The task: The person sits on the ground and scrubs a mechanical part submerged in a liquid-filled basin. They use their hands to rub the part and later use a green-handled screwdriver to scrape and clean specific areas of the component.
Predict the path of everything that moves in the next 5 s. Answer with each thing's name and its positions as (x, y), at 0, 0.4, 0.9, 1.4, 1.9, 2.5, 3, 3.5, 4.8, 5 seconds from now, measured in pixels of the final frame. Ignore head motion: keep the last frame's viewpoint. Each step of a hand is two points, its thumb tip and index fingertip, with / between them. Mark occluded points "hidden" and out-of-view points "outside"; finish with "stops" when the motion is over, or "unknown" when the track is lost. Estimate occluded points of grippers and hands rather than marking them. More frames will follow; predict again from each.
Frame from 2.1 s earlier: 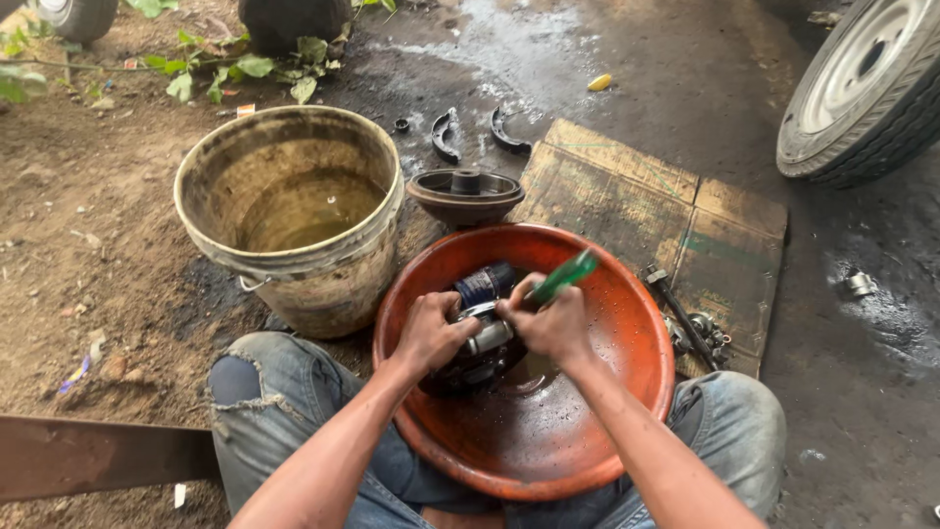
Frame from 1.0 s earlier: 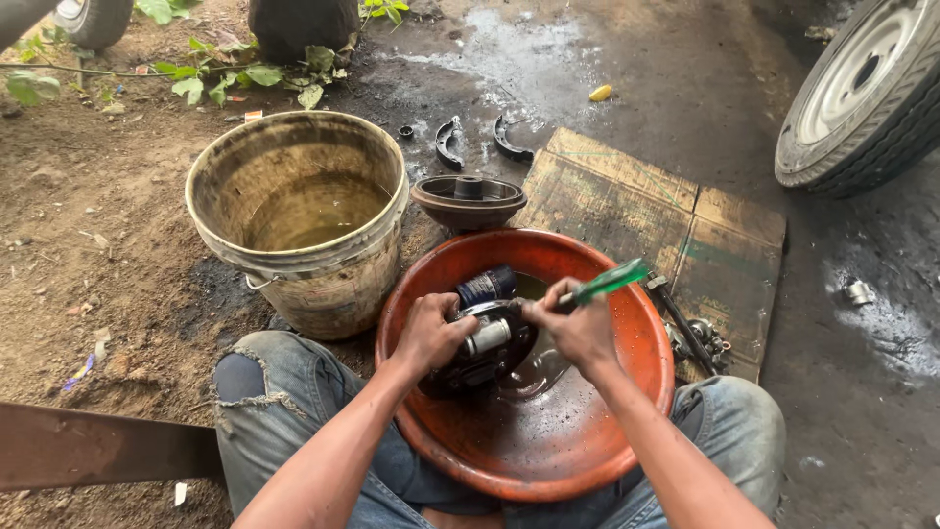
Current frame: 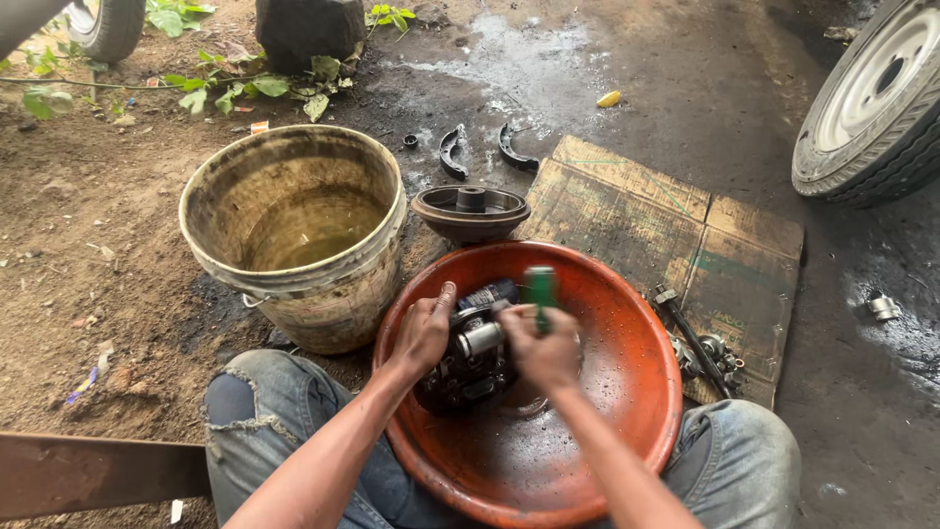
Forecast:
round black brake backing plate with silver cylinder: (467, 363) (452, 362) (501, 360) (481, 381) (497, 377) (504, 379) (502, 383) (511, 388) (498, 400) (494, 412)
green-handled screwdriver: (540, 306) (463, 386) (555, 301) (544, 340) (476, 338) (453, 359) (459, 359) (470, 342) (557, 335) (548, 313)
left hand: (447, 285)/(442, 334) (447, 284)/(448, 327) (482, 321)/(480, 327) (447, 315)/(452, 340) (448, 326)/(447, 345) (450, 338)/(456, 350) (451, 342)/(470, 357) (457, 335)/(467, 360) (448, 367)/(447, 373) (445, 374)/(444, 373)
right hand: (510, 315)/(513, 323) (466, 357)/(468, 347) (532, 300)/(534, 312) (565, 361)/(563, 345) (472, 369)/(473, 372) (461, 389)/(458, 383) (467, 389)/(458, 378) (460, 374)/(466, 372) (571, 363)/(588, 355) (543, 340)/(558, 338)

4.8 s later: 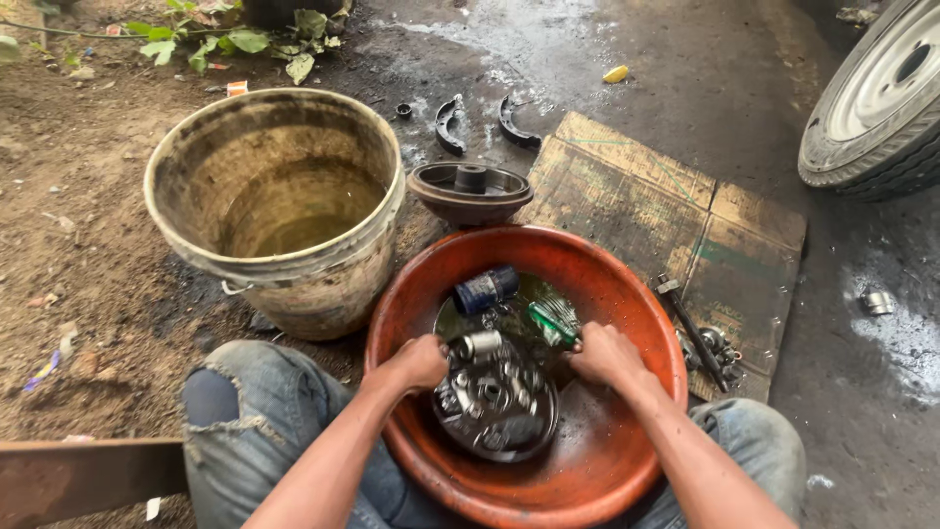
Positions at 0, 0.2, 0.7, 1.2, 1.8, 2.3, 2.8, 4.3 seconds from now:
green-handled screwdriver: (558, 329) (551, 305) (506, 287) (566, 326) (509, 315) stops
left hand: (442, 358)/(441, 363) (439, 365)/(438, 364) (459, 368)/(465, 334) (483, 364)/(491, 337) (457, 366)/(486, 339) (457, 364)/(486, 335) (460, 369)/(488, 341) (482, 362)/(483, 342)
right hand: (570, 357)/(587, 349) (543, 332)/(558, 331) (521, 316)/(521, 305) (566, 355)/(566, 355) (584, 374)/(577, 361) (501, 365)/(492, 356) (499, 365)/(491, 354) (547, 337)/(539, 327)

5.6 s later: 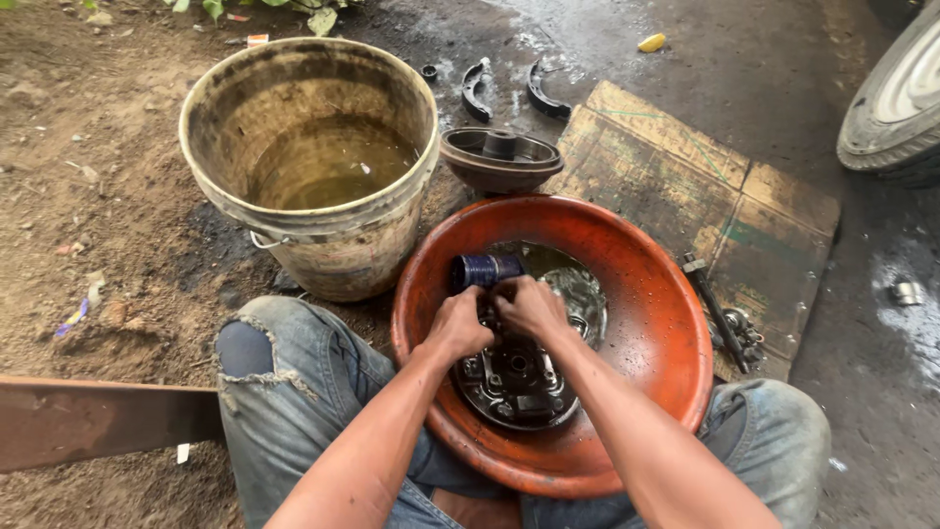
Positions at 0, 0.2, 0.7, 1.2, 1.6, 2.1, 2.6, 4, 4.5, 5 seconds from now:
round black brake backing plate with silver cylinder: (515, 366) (520, 363) (529, 363) (535, 347) (540, 351) (531, 363) (535, 360) (537, 372) (537, 376) (542, 369)
green-handled screwdriver: (548, 285) (548, 285) (548, 285) (548, 285) (660, 268) (610, 277) (623, 305) (620, 314) (624, 323) (653, 328)
small dark scrubbing wad: (496, 298) (525, 297) (597, 292) hidden hidden hidden hidden hidden hidden hidden
left hand: (490, 336)/(480, 294) (499, 339)/(479, 296) (513, 337)/(500, 312) (520, 338)/(527, 306) (557, 359)/(537, 309) (576, 349)/(536, 311) (576, 351)/(546, 309) (580, 360)/(555, 317) (584, 360)/(558, 322) (588, 378)/(551, 335)
right hand: (501, 299)/(498, 290) (505, 295)/(507, 284) (593, 292)/(597, 284) (583, 299)/(585, 294) (616, 286)/(621, 279) (561, 304)/(579, 301) (596, 320)/(589, 317) (587, 321)/(582, 323) (589, 325)/(589, 329) (595, 336)/(602, 332)

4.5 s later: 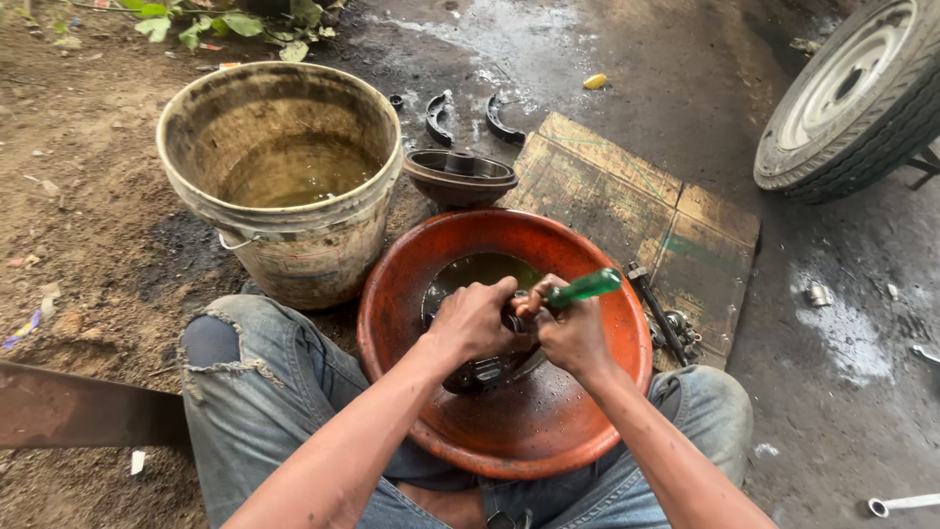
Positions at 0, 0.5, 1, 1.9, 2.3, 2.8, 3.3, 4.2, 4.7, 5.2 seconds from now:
green-handled screwdriver: (561, 297) (585, 299) (585, 307) (593, 313) (596, 309) (593, 299) (549, 316) (510, 368) stops
small dark scrubbing wad: hidden hidden hidden hidden hidden hidden hidden (551, 321) (516, 305) (494, 323)
left hand: (531, 335)/(507, 304) (533, 349)/(501, 314) (530, 345)/(509, 315) (530, 353)/(506, 318) (531, 356)/(501, 322) (526, 352)/(506, 320) (508, 346)/(481, 318) (513, 339)/(479, 314) (511, 336)/(482, 317) (511, 343)/(486, 315)
right hand: (536, 307)/(535, 309) (541, 317)/(546, 312) (545, 322)/(547, 317) (546, 320)/(563, 323) (541, 318)/(562, 319) (551, 316)/(566, 309) (535, 342)/(544, 338) (556, 322)/(552, 314) (513, 302)/(510, 293) (526, 320)/(503, 312)

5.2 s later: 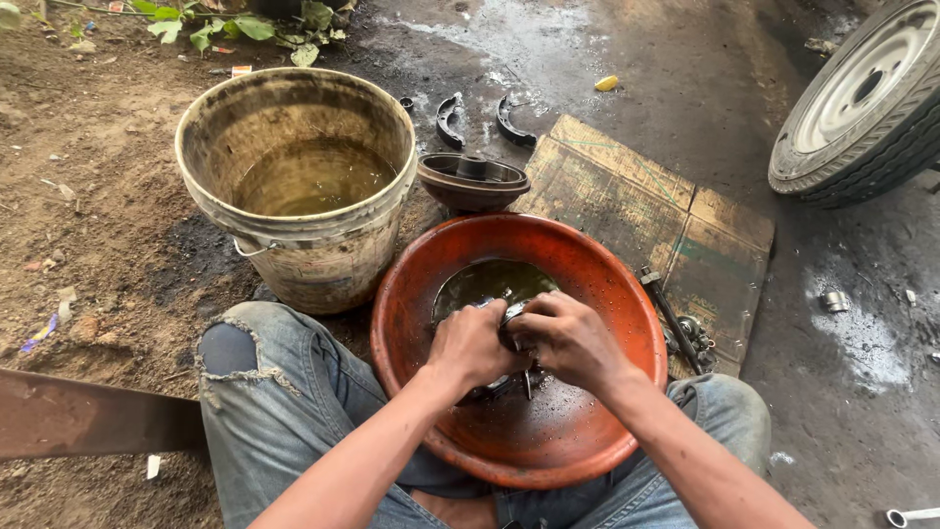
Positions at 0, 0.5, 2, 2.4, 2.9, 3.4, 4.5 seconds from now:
green-handled screwdriver: (526, 381) (526, 381) (526, 381) (526, 381) (526, 369) (574, 282) (571, 294)
small dark scrubbing wad: (511, 335) (538, 366) hidden (561, 344) (587, 342) stops
left hand: (529, 356)/(504, 326) (524, 348)/(496, 323) (524, 351)/(492, 325) (524, 356)/(494, 329) (516, 340)/(483, 322) (521, 338)/(486, 321) (517, 331)/(480, 322)
right hand: (544, 332)/(521, 325) (540, 360)/(531, 356) (535, 337)/(513, 311) (573, 338)/(561, 327) (523, 378)/(542, 343) (558, 334)/(558, 317) (498, 300)/(510, 295)

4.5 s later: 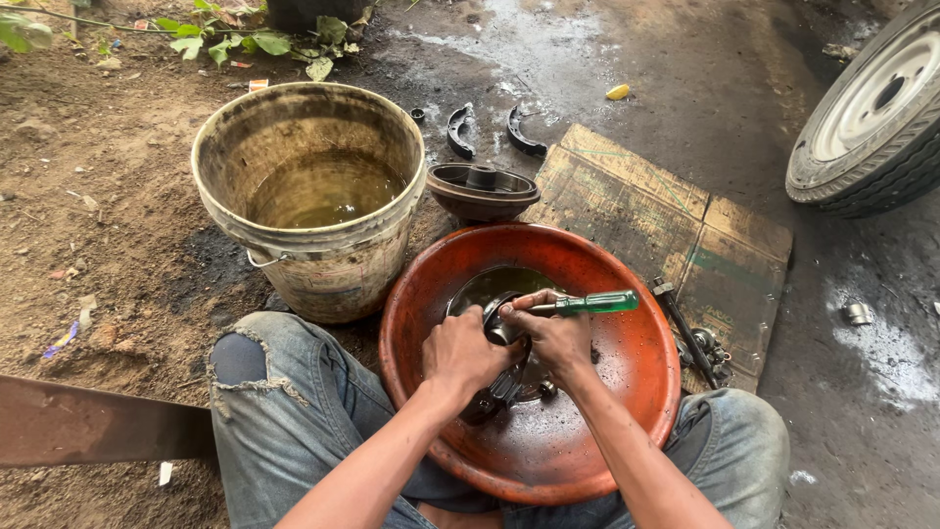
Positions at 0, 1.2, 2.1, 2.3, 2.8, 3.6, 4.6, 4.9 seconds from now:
green-handled screwdriver: (576, 306) (586, 304) (585, 307) (591, 305) (586, 299) (577, 289) (537, 291) (539, 291)
left hand: (522, 342)/(486, 332) (519, 338)/(496, 332) (506, 339)/(494, 330) (510, 337)/(494, 329) (504, 338)/(490, 329) (497, 325)/(484, 307) (499, 352)/(494, 332) (464, 287)/(495, 323)
right hand: (504, 310)/(516, 305) (520, 303)/(528, 301) (518, 305)/(529, 305) (519, 301)/(530, 304) (519, 301)/(528, 304) (515, 291)/(524, 287) (505, 304)/(505, 299) (500, 301)/(503, 300)

